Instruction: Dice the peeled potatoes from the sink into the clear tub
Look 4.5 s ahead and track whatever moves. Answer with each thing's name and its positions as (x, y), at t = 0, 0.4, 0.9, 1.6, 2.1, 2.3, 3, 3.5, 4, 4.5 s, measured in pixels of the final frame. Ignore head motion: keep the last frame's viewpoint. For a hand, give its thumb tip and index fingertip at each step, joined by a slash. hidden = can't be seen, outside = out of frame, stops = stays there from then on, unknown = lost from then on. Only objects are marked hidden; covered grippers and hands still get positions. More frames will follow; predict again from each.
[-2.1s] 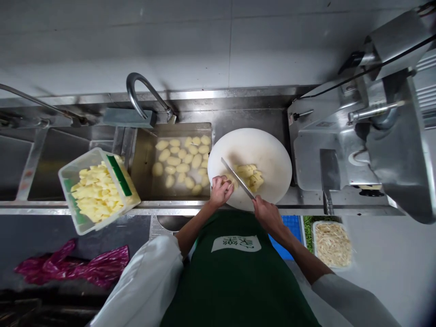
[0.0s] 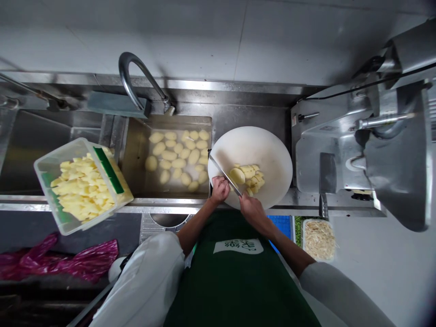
steel cleaver with black handle: (225, 175) (224, 174) (240, 174) (232, 171) (271, 166) (276, 171) (228, 180) (222, 185) (221, 183) (228, 177)
peeled potato: (225, 185) (226, 186) (234, 184) (231, 185) hidden hidden hidden hidden hidden hidden
left hand: (228, 185)/(229, 183) (227, 185)/(228, 182) (232, 184)/(234, 182) (232, 184)/(236, 182) (225, 184)/(231, 181) (229, 183)/(239, 182) (227, 201)/(224, 198) (228, 203)/(228, 202) (230, 200)/(230, 198) (233, 193)/(233, 190)
right hand: (241, 198)/(242, 200) (237, 196)/(235, 193) (251, 194)/(251, 194) (243, 190)/(242, 191) (274, 193)/(275, 193) (278, 197)/(278, 198) (244, 201)/(244, 201) (239, 203)/(240, 203) (238, 201)/(239, 200) (243, 196)/(244, 195)

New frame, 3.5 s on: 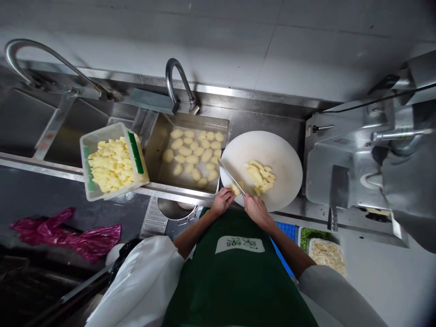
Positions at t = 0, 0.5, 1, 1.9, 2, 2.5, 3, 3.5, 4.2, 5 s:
steel cleaver with black handle: (232, 178) (231, 176) (238, 171) (255, 183) (256, 179) (248, 182) (246, 186) (242, 184) (253, 173) (250, 175)
left hand: (235, 196)/(235, 195) (237, 194)/(238, 193) (242, 185)/(242, 183) (240, 171)/(250, 162) (236, 179)/(248, 173) (242, 195)/(243, 186) (242, 191)/(244, 189) (241, 192)/(244, 189) (241, 191)/(242, 183) (240, 190)/(240, 186)
right hand: (246, 197)/(247, 198) (245, 195)/(246, 196) (251, 190)/(252, 191) (263, 198)/(262, 201) (265, 198)/(264, 200) (262, 204)/(260, 204) (264, 206)/(265, 208) (258, 202)/(258, 203) (267, 197)/(266, 198) (260, 200)/(260, 200)

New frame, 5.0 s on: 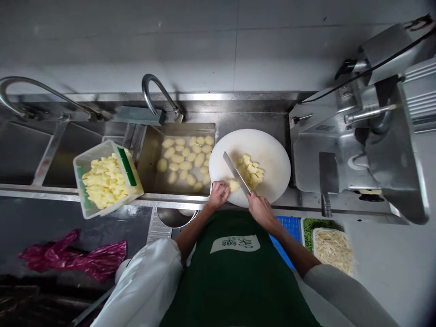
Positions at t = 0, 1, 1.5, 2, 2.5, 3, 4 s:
steel cleaver with black handle: (237, 174) (227, 172) (226, 172) (272, 169) (278, 178) (279, 179) (276, 182)
left hand: (229, 189)/(230, 186) (223, 191)/(224, 189) (229, 194)/(228, 188) (236, 179)/(233, 172) (238, 183)/(238, 172) (226, 177)/(226, 169) (271, 188)/(269, 171)
right hand: (249, 197)/(250, 197) (237, 194)/(238, 196) (237, 190)/(239, 191) (275, 189)/(276, 192) (282, 197)/(283, 200) (281, 197)/(282, 199) (274, 200)/(278, 206)

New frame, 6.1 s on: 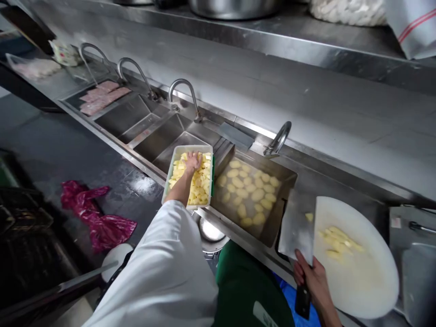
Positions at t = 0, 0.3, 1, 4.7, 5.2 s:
steel cleaver with black handle: hidden (374, 297) (394, 294) (339, 249) (339, 247)
small bunch of potato chunks: (339, 242) (339, 242) (350, 259) hidden hidden
left hand: (202, 156)/(200, 153) (244, 179)/(247, 177) (356, 279)/(378, 263) unknown

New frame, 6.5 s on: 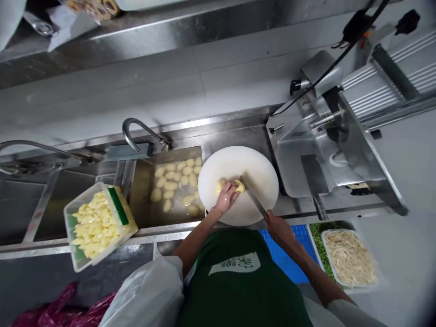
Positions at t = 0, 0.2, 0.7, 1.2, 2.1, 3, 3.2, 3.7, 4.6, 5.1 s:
steel cleaver with black handle: (254, 197) (255, 197) (248, 196) (258, 195) (248, 192) (250, 190) (250, 190) (247, 219) (262, 222) (254, 219)
peeled potato: (238, 186) (238, 186) (236, 187) (242, 185) (246, 180) (244, 187) stops
left hand: (239, 193)/(240, 188) (238, 190)/(240, 189) (238, 188)/(240, 188) (244, 187)/(247, 185) (249, 182)/(249, 183) (249, 208)/(247, 204) (243, 215)/(243, 208) (234, 214)/(236, 214) (231, 211)/(241, 208) (237, 211)/(237, 209)
right hand: (266, 217)/(266, 217) (266, 219)/(266, 220) (260, 217)/(260, 219) (269, 214)/(269, 216) (255, 214)/(255, 211) (257, 211)/(257, 209) (260, 217)/(258, 212) (261, 251)/(262, 255) (275, 251)/(276, 254) (266, 248)/(266, 252)

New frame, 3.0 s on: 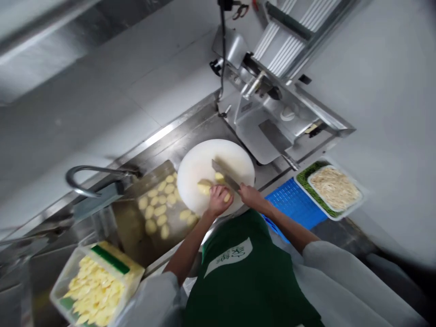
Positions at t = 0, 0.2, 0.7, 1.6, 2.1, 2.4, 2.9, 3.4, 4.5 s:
steel cleaver with black handle: (226, 176) (225, 177) (234, 202) (248, 197) (241, 199) (239, 200) (244, 190) (244, 176) (233, 183)
left hand: (231, 193)/(228, 190) (230, 201)/(228, 195) (221, 204)/(223, 203) (219, 203)/(226, 196) (223, 200)/(223, 198) (221, 201)/(223, 200) (215, 192)/(219, 190) (226, 180)/(227, 173) (223, 183)/(227, 184)
right hand: (239, 191)/(240, 189) (243, 194)/(240, 192) (256, 223)/(258, 226) (267, 216)/(270, 218) (259, 218)/(262, 221) (258, 218)/(261, 221) (262, 210)/(263, 211) (257, 194)/(260, 195) (251, 196)/(252, 196)

